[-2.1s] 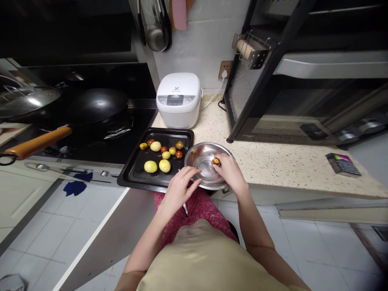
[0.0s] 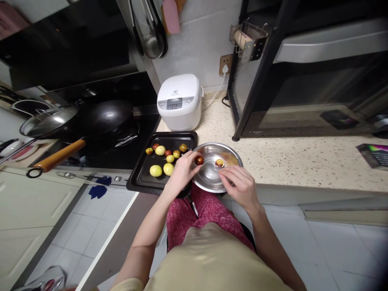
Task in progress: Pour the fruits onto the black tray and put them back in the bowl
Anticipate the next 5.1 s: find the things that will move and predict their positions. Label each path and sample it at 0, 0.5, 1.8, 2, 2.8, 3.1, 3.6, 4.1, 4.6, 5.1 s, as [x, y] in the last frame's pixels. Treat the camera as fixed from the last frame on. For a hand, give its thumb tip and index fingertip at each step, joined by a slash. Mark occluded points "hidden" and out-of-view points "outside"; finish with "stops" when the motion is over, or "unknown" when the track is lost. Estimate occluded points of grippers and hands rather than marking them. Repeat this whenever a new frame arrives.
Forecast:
dark red jujube: [199, 160] [209, 163] stops
green and brown mottled jujube: [183, 148] [183, 148] [185, 148] [187, 145] [204, 167] stops
yellow jujube with red patches: [176, 154] [176, 154] [176, 154] [176, 154] [176, 154] [176, 154] [179, 156] [181, 160] [208, 178] [218, 173]
left hand: [201, 165]/[203, 159] [208, 167]/[210, 163] [184, 152]/[188, 148] [187, 150]/[189, 145] [203, 171]/[205, 165] [199, 167]/[201, 164] [177, 163]/[186, 154] [180, 163]/[184, 156] [208, 183]/[211, 172] [212, 191]/[211, 180]
right hand: [220, 175]/[217, 175] [223, 177]/[220, 179] [223, 179]/[219, 181] [222, 179]/[219, 182] [222, 179]/[218, 182] [222, 179]/[219, 182] [219, 181]/[215, 184] [220, 181]/[216, 183] [207, 183]/[206, 172] [220, 175]/[216, 170]

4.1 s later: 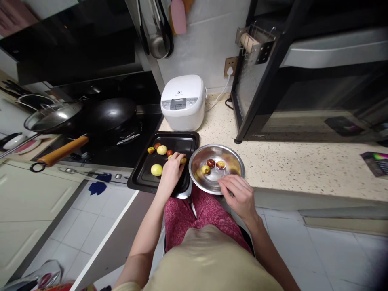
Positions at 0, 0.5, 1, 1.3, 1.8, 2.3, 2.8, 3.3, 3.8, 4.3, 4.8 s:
yellow jujube with red patches: [183, 160] [207, 179] [217, 176] [218, 174] [219, 173] [217, 176] [217, 176] [217, 176] [217, 176] hidden hidden
yellow-green jujube: [172, 158] [172, 158] [172, 158] [172, 158] [172, 158] [173, 159] [177, 159] [207, 177] [213, 174] [210, 177] [213, 180]
left hand: [182, 163]/[186, 157] [210, 185]/[213, 174] [213, 193]/[212, 181] [214, 196]/[213, 188] [213, 197]/[213, 187] [177, 162]/[174, 156] [178, 161]/[179, 155] [209, 184]/[212, 173] [206, 182]/[208, 173] [206, 194]/[205, 179] [179, 167]/[183, 159]
right hand: [221, 183]/[217, 185] [209, 185]/[208, 174] [221, 178]/[218, 172] [223, 176]/[218, 169] [224, 173]/[218, 166] [219, 177]/[217, 175] [227, 176]/[222, 175] [209, 181]/[210, 172] [212, 177]/[212, 171] [210, 180]/[206, 176] [210, 175]/[209, 172]

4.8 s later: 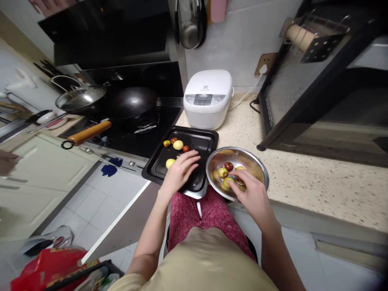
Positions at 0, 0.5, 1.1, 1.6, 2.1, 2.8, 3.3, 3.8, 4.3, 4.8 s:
small green and brown jujube: [166, 143] [166, 143] [169, 145] [221, 177] [226, 181] [224, 178] stops
red-brown jujube: [173, 140] [173, 140] [173, 140] [173, 140] [173, 140] [173, 140] [173, 140] [173, 139] [172, 138] [235, 183]
left hand: [196, 166]/[201, 158] [167, 148]/[172, 141] [174, 147]/[174, 141] [226, 185]/[229, 174] [225, 186]/[232, 175] [223, 195]/[225, 180] [211, 180]/[214, 169] [171, 145]/[180, 139] [174, 141]/[177, 135] [233, 191]/[240, 180]
right hand: [229, 179]/[227, 176] [239, 183]/[236, 180] [244, 183]/[238, 182] [240, 183]/[235, 182] [223, 182]/[223, 177] [226, 181]/[222, 178] [228, 179]/[225, 176] [239, 182]/[236, 181] [244, 182]/[240, 181] [230, 185]/[232, 177]

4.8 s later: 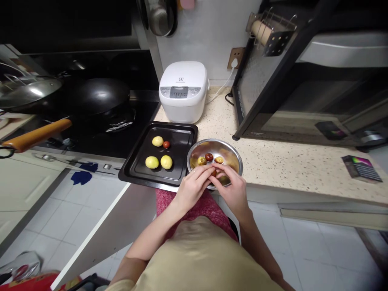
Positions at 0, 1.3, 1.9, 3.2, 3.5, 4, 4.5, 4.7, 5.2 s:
red-brown jujube: [215, 172] [212, 165] stops
small red jujube: [166, 145] [166, 145] [168, 143] [222, 173] stops
left hand: [213, 180]/[219, 169] [166, 147]/[170, 140] [166, 147]/[170, 145] [211, 190]/[212, 176] [212, 191]/[212, 177] [212, 191]/[212, 177] [212, 191]/[213, 177] [211, 191]/[211, 175] [167, 166]/[173, 156]
right hand: [210, 174]/[211, 167] [212, 165]/[207, 161] [227, 166]/[222, 165] [221, 175]/[217, 169] [224, 174]/[217, 169] [223, 174]/[217, 177] [219, 181]/[213, 178] [219, 181]/[214, 174] [215, 180]/[212, 173]

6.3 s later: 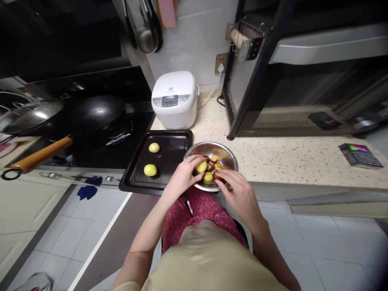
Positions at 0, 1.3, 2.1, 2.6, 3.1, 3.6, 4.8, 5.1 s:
yellow passion fruit: [150, 170] [153, 170] [198, 179] [218, 162] [215, 160] stops
left hand: [204, 172]/[208, 160] [158, 173]/[156, 163] [208, 191]/[202, 165] [203, 177]/[205, 161] [206, 168]/[207, 156] [201, 168]/[203, 155] [156, 150]/[160, 145] [159, 152]/[161, 144]
right hand: [218, 180]/[213, 175] [209, 179]/[206, 175] [205, 186]/[197, 172] [219, 168]/[217, 155] [215, 164]/[213, 154] [214, 165]/[211, 154] [219, 169]/[219, 157] [219, 170]/[219, 157]

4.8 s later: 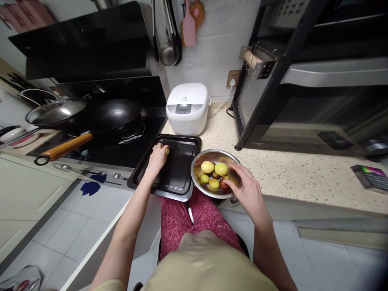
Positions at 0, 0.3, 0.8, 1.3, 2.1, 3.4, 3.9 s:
pale yellow passion fruit: [166, 150] [167, 150] [207, 175] [217, 178] [212, 178] stops
left hand: [165, 153]/[169, 149] [168, 155]/[170, 147] [213, 183]/[208, 169] [207, 181]/[208, 169] [210, 184]/[213, 173] [210, 182]/[213, 172] [204, 176]/[211, 167]
right hand: [226, 177]/[226, 165] [227, 177]/[227, 165] [213, 186]/[211, 169] [213, 184]/[216, 172] [217, 183]/[215, 175] [227, 175]/[225, 164] [229, 175]/[226, 165]

